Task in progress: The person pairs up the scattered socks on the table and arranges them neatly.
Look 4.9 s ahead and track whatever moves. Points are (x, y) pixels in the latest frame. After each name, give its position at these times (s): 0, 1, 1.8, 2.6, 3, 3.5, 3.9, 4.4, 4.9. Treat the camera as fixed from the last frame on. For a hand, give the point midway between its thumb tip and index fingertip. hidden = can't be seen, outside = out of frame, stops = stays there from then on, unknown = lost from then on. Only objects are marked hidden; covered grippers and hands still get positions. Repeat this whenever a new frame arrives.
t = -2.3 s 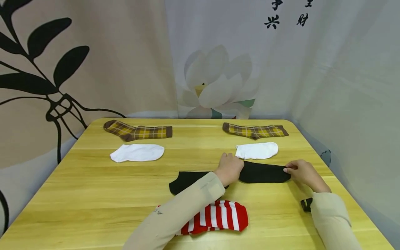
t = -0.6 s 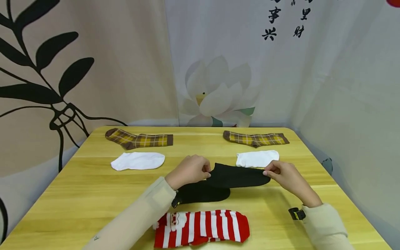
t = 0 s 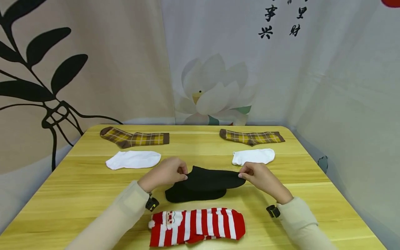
black ankle sock: (213, 178) (197, 187) (198, 188) (196, 188) (193, 191) (186, 192) stops
left hand: (183, 177) (167, 185) (167, 188) (166, 188) (166, 188) (133, 173) (113, 161) (103, 151) (103, 152)
right hand: (236, 176) (219, 183) (218, 187) (218, 187) (218, 187) (211, 179) (191, 163) (174, 152) (164, 152)

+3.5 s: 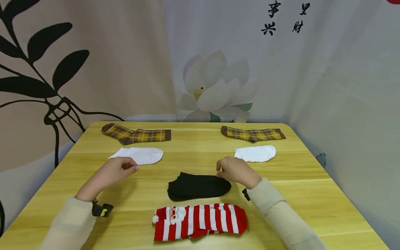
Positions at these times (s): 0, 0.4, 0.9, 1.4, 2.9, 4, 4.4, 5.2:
left hand: (136, 169) (116, 158) (106, 148) (106, 149) (110, 159) (108, 162) stops
right hand: (213, 175) (194, 159) (176, 149) (167, 149) (158, 153) (155, 153) stops

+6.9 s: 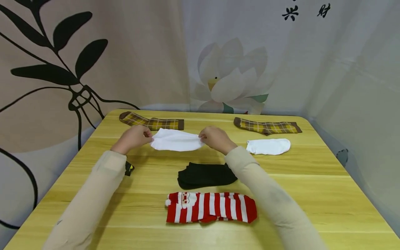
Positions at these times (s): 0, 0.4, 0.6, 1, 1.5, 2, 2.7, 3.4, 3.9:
white ankle sock: (176, 140) (190, 140) (196, 141) (207, 143) (214, 147) (216, 149) (217, 149) (218, 150) (222, 148)
left hand: (150, 140) (162, 138) (168, 138) (178, 140) (186, 144) (189, 149) (187, 151) (188, 151) (193, 142)
right hand: (195, 139) (208, 140) (214, 140) (224, 143) (229, 147) (230, 150) stops

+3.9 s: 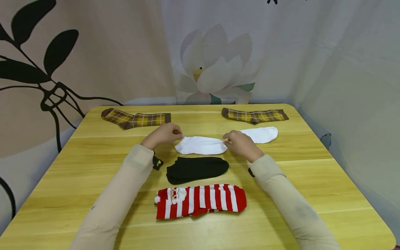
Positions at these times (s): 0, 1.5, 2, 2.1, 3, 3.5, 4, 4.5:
left hand: (180, 137) (227, 138) (236, 135) (237, 134) (236, 142) (236, 141) (237, 140) (238, 137)
right hand: (219, 142) (272, 134) (274, 130) (274, 129) (270, 134) (268, 136) (273, 137) (272, 129)

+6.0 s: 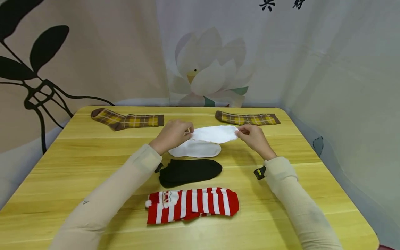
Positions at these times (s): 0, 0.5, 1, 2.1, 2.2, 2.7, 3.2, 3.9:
white ankle sock: (214, 134) (200, 138) (195, 144) (195, 147) stops
left hand: (190, 135) (176, 139) (171, 143) (171, 148) (170, 148) (170, 150) (170, 149) (152, 135)
right hand: (232, 132) (219, 136) (213, 141) (214, 150) (214, 150) (213, 150) (213, 150) (210, 131)

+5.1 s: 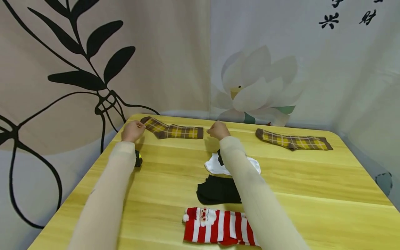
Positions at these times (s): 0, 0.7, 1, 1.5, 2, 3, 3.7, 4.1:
yellow and brown plaid sock: (171, 131) (171, 132) (172, 133) (172, 135) (172, 138) (186, 132) (205, 132) (219, 134)
left hand: (141, 126) (144, 125) (143, 127) (141, 133) (140, 137) (148, 129) (168, 124) (183, 125)
right hand: (204, 133) (198, 136) (200, 136) (200, 137) (201, 137) (221, 128) (240, 131) (256, 136)

